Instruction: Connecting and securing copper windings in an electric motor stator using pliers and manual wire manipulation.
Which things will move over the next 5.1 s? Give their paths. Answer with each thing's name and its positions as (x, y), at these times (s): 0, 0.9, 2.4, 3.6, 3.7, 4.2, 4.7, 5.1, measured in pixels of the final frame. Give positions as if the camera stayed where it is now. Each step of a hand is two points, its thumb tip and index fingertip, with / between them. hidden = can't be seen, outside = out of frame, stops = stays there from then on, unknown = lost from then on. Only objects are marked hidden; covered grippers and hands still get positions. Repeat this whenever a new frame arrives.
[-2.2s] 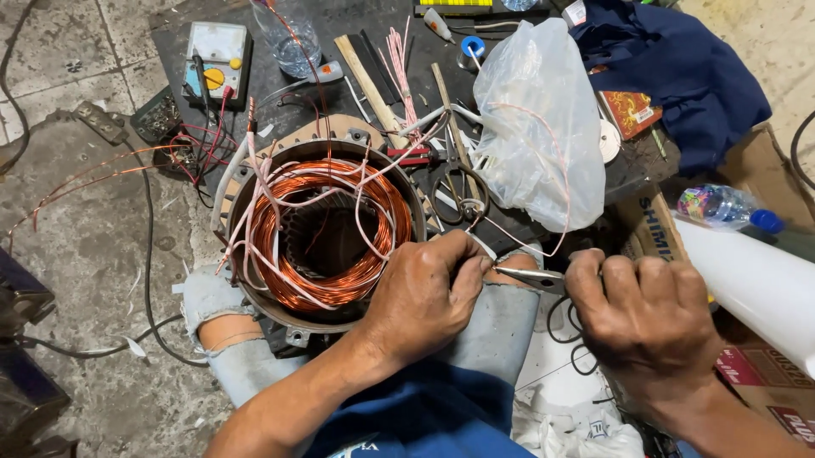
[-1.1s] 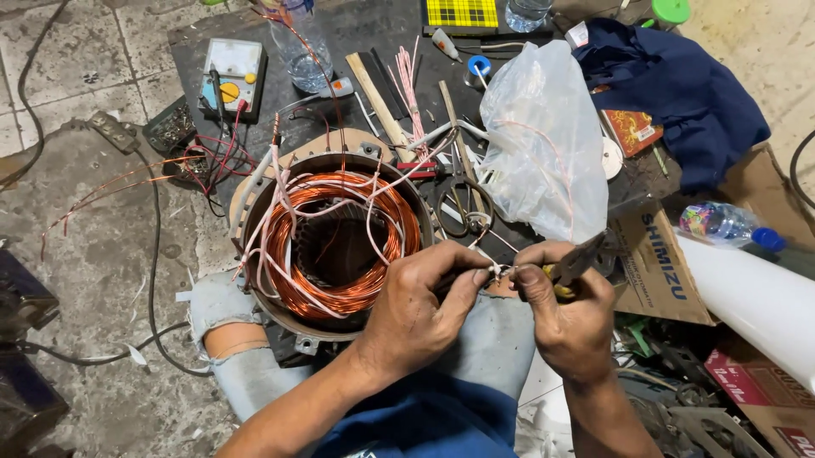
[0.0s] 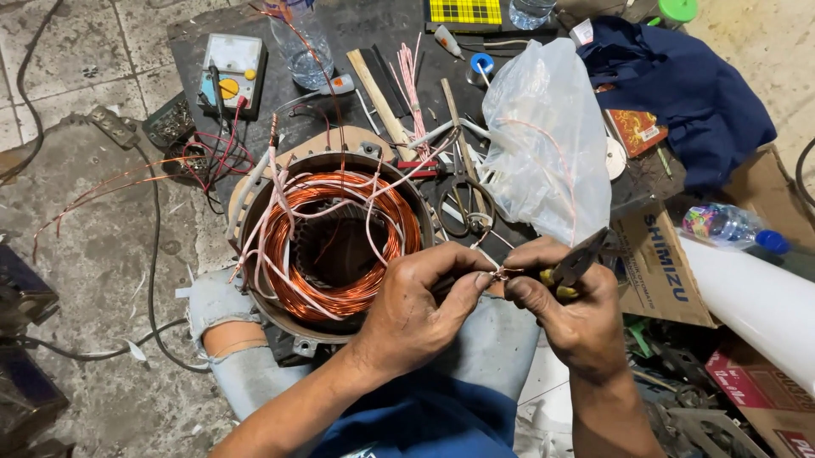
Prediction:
yellow-handled long-nose pliers: (565, 274) (533, 323) (545, 338) (551, 350) (552, 351) (554, 350) (543, 334) (530, 262)
short twisted copper wire piece: (499, 274) (500, 267) (504, 280) (520, 278) (521, 278) (524, 279) (516, 273) (499, 273)
left hand: (487, 275)/(496, 272) (486, 271)/(495, 266) (502, 283)/(498, 283) (505, 281)/(509, 278) (504, 281)/(509, 277) (495, 281)/(514, 275) (504, 277)/(510, 274) (495, 265)/(486, 282)
right hand: (512, 281)/(507, 267) (512, 338)/(489, 289) (518, 346)/(522, 335) (533, 370)/(515, 368) (530, 372)/(516, 374) (530, 365)/(523, 375) (517, 338)/(516, 342) (515, 236)/(536, 234)

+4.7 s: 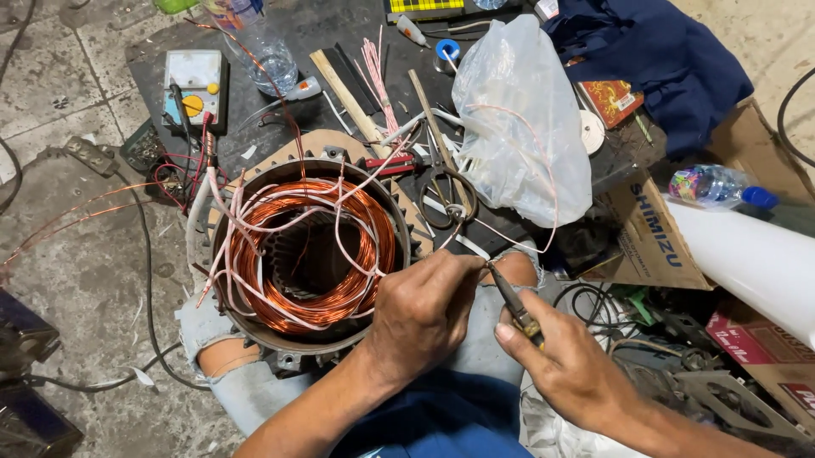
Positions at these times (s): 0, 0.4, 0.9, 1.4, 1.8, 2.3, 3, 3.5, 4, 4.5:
yellow-handled long-nose pliers: (526, 321) (504, 250) (533, 270) (524, 290) (526, 290) (516, 250) (522, 276) (502, 282) (525, 317) (510, 334)
short twisted copper wire piece: (490, 263) (471, 266) (484, 255) (474, 243) (483, 256) (474, 265) (490, 283) (478, 298) (479, 295) (478, 272)
left hand: (473, 270)/(478, 266) (459, 259)/(455, 277) (466, 261)/(477, 261) (460, 246)/(471, 250) (470, 256)/(475, 262) (461, 256)/(461, 274) (473, 285)/(485, 281) (463, 299)/(469, 294) (468, 296)/(471, 295) (467, 279)/(467, 270)
right hand: (500, 327)/(501, 331) (486, 225)/(507, 221) (503, 279)/(491, 271) (498, 293)/(495, 257) (508, 302)/(500, 257) (515, 210)/(521, 218) (505, 287)/(493, 295) (487, 296)/(476, 303) (475, 305)/(479, 298) (489, 357)/(481, 360)

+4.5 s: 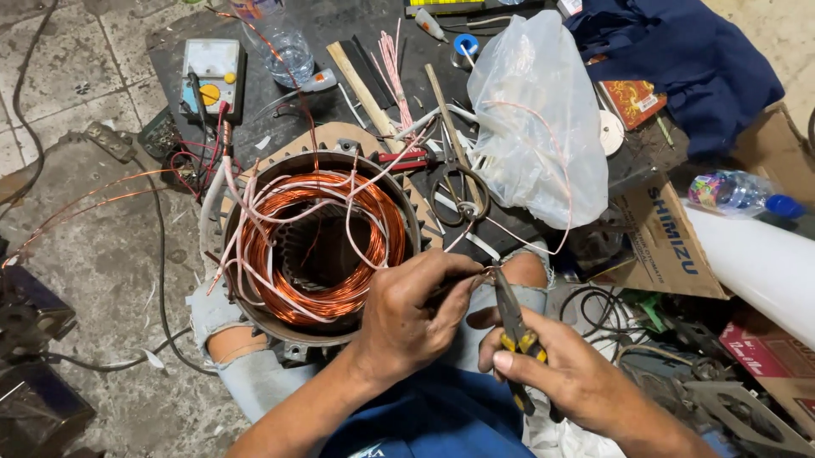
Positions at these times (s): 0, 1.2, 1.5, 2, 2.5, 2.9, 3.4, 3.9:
yellow-handled long-nose pliers: (517, 335) (503, 270) (500, 269) (539, 271) (541, 260) (542, 294) (506, 279) (523, 273)
short twisted copper wire piece: (486, 271) (475, 281) (478, 258) (491, 276) (491, 281) (483, 268) (478, 270) (470, 266)
left hand: (475, 277)/(475, 269) (464, 279)/(470, 288) (470, 256)/(486, 256) (479, 271)/(489, 267) (480, 278)/(484, 287) (464, 260)/(472, 264) (457, 264)/(463, 264) (454, 257)/(458, 253)
right hand: (494, 357)/(486, 359) (494, 245)/(497, 244) (473, 259)/(472, 238) (506, 282)/(490, 274) (504, 276)/(498, 279) (502, 279)/(508, 273) (523, 273)/(477, 267) (477, 288)/(473, 272)

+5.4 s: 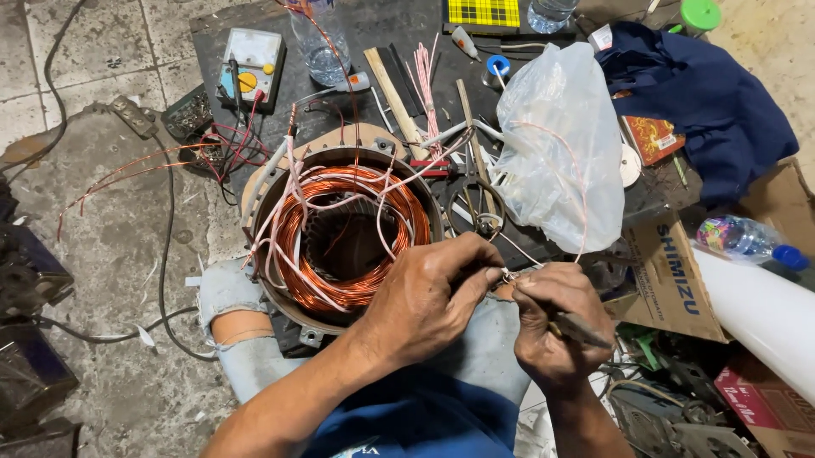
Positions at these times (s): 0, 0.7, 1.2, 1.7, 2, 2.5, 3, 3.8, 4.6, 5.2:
yellow-handled long-nose pliers: (570, 327) (541, 280) (530, 252) (479, 304) (449, 374) (472, 378) (640, 321) (536, 270) (569, 238) (584, 236)
short twisted copper wire piece: (507, 276) (502, 266) (438, 225) (445, 233) (460, 250) (440, 232) (419, 225) (470, 250) (498, 239) (511, 255)
left hand: (499, 268)/(494, 272) (488, 268)/(484, 271) (422, 228)/(449, 223) (423, 243)/(450, 230) (435, 249)/(462, 251) (419, 241)/(437, 226) (409, 234)/(420, 229) (461, 249)/(468, 240) (479, 243)/(492, 236) (495, 264)/(502, 265)
right hand: (515, 293)/(523, 288) (512, 269)/(512, 257) (513, 239)/(515, 221) (457, 307)/(460, 299) (437, 397)/(458, 382) (477, 393)/(478, 389) (601, 328)/(596, 308) (473, 259)/(470, 249) (506, 243)/(496, 238) (523, 247)/(523, 250)

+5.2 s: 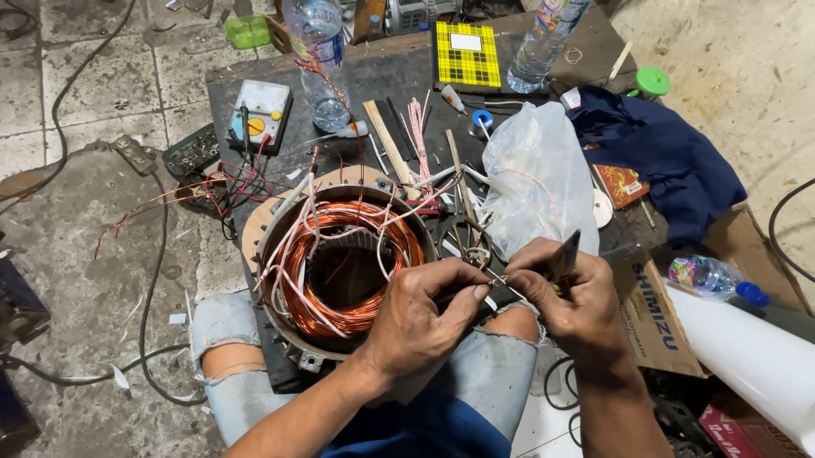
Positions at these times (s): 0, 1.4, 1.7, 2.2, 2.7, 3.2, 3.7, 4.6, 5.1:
yellow-handled long-nose pliers: (560, 265) (550, 332) (553, 337) (562, 301) (555, 279) (549, 306) (540, 290) (532, 293) (650, 274)
short twisted copper wire piece: (498, 281) (515, 279) (518, 281) (517, 284) (510, 280) (512, 277) (509, 274) (515, 275) (503, 301)
left hand: (484, 288)/(491, 290) (495, 288)/(502, 274) (499, 292)/(504, 280) (493, 285)/(509, 284) (484, 274)/(498, 269) (494, 279)/(502, 273) (487, 280)/(498, 268) (491, 281)/(503, 283) (487, 305)/(497, 305)
right hand: (508, 274)/(508, 277) (527, 347)/(509, 330) (534, 352)/(523, 359) (545, 299)/(553, 313) (545, 296)/(527, 272) (520, 317)/(523, 315) (549, 321)/(545, 287) (502, 277)/(503, 305) (601, 238)/(609, 245)

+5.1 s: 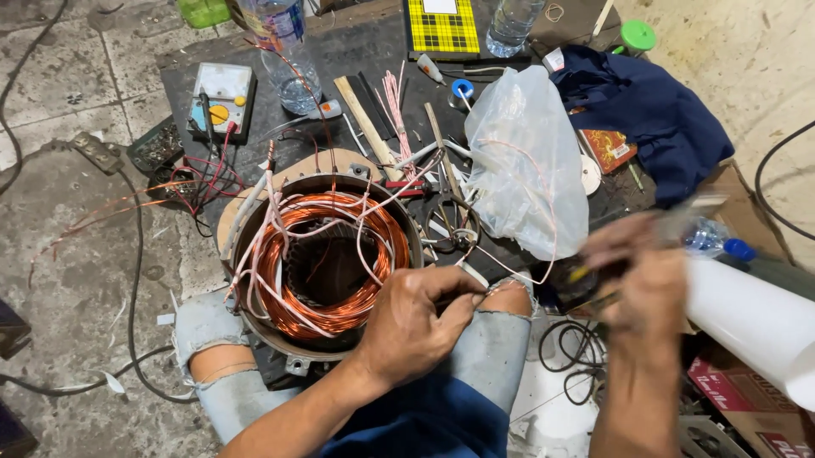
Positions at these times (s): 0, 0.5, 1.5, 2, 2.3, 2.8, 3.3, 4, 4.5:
yellow-handled long-nose pliers: (643, 244) (570, 265) (572, 264) (545, 298) (571, 231) (570, 254) (495, 310) (521, 307) (507, 294)
short twisted copper wire piece: (493, 289) (507, 272) (502, 269) (497, 273) (506, 267) (503, 271) (497, 258) (497, 260) (488, 263)
long pink-sleeved lead wire: (553, 261) (513, 269) (501, 265) (492, 259) (533, 284) (501, 265) (544, 261) stops
left hand: (476, 295)/(487, 294) (482, 286)/(493, 278) (483, 273)/(494, 278) (483, 273)/(495, 272) (480, 274)/(493, 275) (489, 273)/(502, 269) (481, 262)/(488, 265) (479, 266)/(482, 271) (476, 272)/(480, 273)
right hand: (591, 210)/(600, 217) (538, 265)/(515, 261) (527, 259)/(518, 264) (542, 271)/(513, 267) (519, 243)/(521, 247) (517, 261)/(511, 256) (481, 319)/(474, 297) (505, 313)/(508, 275) (493, 302)/(497, 289)

